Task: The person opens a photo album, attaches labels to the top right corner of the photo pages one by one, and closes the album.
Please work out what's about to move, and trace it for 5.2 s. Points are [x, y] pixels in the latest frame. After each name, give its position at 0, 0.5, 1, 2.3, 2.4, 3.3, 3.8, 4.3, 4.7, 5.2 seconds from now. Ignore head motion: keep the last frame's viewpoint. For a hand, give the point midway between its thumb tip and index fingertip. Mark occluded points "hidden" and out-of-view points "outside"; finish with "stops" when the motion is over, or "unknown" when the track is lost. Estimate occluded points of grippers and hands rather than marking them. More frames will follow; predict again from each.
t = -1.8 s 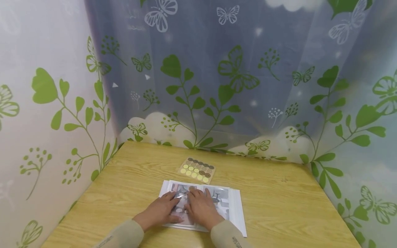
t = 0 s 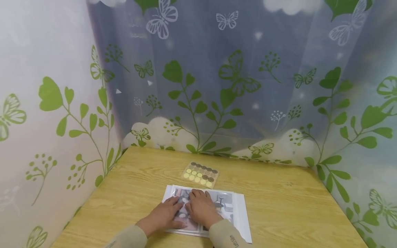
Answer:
round brown sticker: [205, 177] [205, 177] [205, 177] [205, 177] [205, 177] [205, 177] [205, 177] [205, 177] [208, 177] [213, 173]
left hand: [185, 209] [185, 210] [186, 209] [182, 200] [181, 196] [186, 171] [187, 173] [188, 173] [190, 173] [194, 167]
right hand: [189, 194] [188, 198] [189, 199] [216, 187] [219, 186] [218, 180] [215, 183] [215, 183] [216, 182] [222, 177]

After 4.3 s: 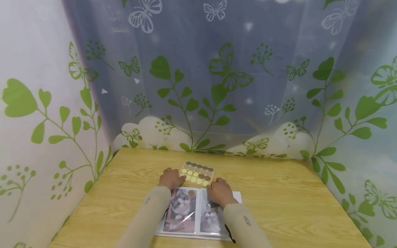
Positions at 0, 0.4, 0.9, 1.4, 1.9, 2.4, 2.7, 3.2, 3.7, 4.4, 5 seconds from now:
sheet of round stickers: [197, 174] [198, 174] [202, 171] [205, 168] [209, 169] [211, 168] [213, 167] [210, 165] [206, 163] [207, 164] [204, 167]
round brown sticker: [202, 176] [203, 176] [208, 172] [212, 168] [216, 171] [218, 170] [219, 168] [216, 166] [212, 169] [214, 172] hidden
left hand: [183, 173] [184, 173] [188, 166] [191, 164] [193, 166] [195, 162] [201, 165] [211, 167] [207, 168] [209, 172] [211, 173]
right hand: [210, 182] [211, 181] [217, 176] [222, 173] [227, 171] [229, 170] [229, 170] [227, 170] [225, 172] [212, 172] [212, 173]

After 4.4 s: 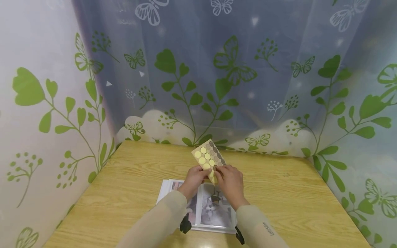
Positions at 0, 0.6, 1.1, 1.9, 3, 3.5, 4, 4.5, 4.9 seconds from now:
sheet of round stickers: [209, 159] [206, 162] [207, 164] [208, 163] [208, 166] [194, 163] [197, 167] [206, 168] [207, 170]
round brown sticker: [216, 167] hidden hidden [218, 170] [229, 170] [232, 174] [233, 176] [234, 178] [234, 180]
left hand: [211, 167] [213, 168] [213, 169] [213, 169] [209, 167] [198, 163] [199, 166] [209, 174] [209, 173]
right hand: [215, 167] [214, 168] [216, 169] [218, 168] [227, 167] [233, 171] [235, 173] [235, 175] [235, 177]

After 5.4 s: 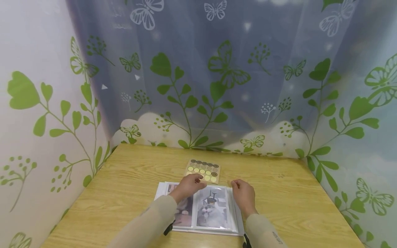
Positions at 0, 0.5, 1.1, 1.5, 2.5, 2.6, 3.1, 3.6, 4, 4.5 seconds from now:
round brown sticker: [230, 183] [231, 184] [230, 185] [228, 185] [222, 187] [221, 188] stops
left hand: [205, 178] [206, 190] [207, 204] [207, 208] [207, 208] unknown
right hand: [231, 180] [232, 180] [231, 181] [229, 181] [222, 184] [221, 185] [218, 188] [216, 190] [216, 193] [218, 193]

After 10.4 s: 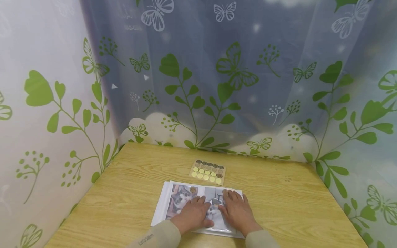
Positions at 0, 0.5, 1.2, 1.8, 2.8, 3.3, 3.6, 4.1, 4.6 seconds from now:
right hand: [220, 194] [221, 193] [220, 191] [218, 192] [220, 193] [223, 194] [222, 194] [224, 195] [231, 198]

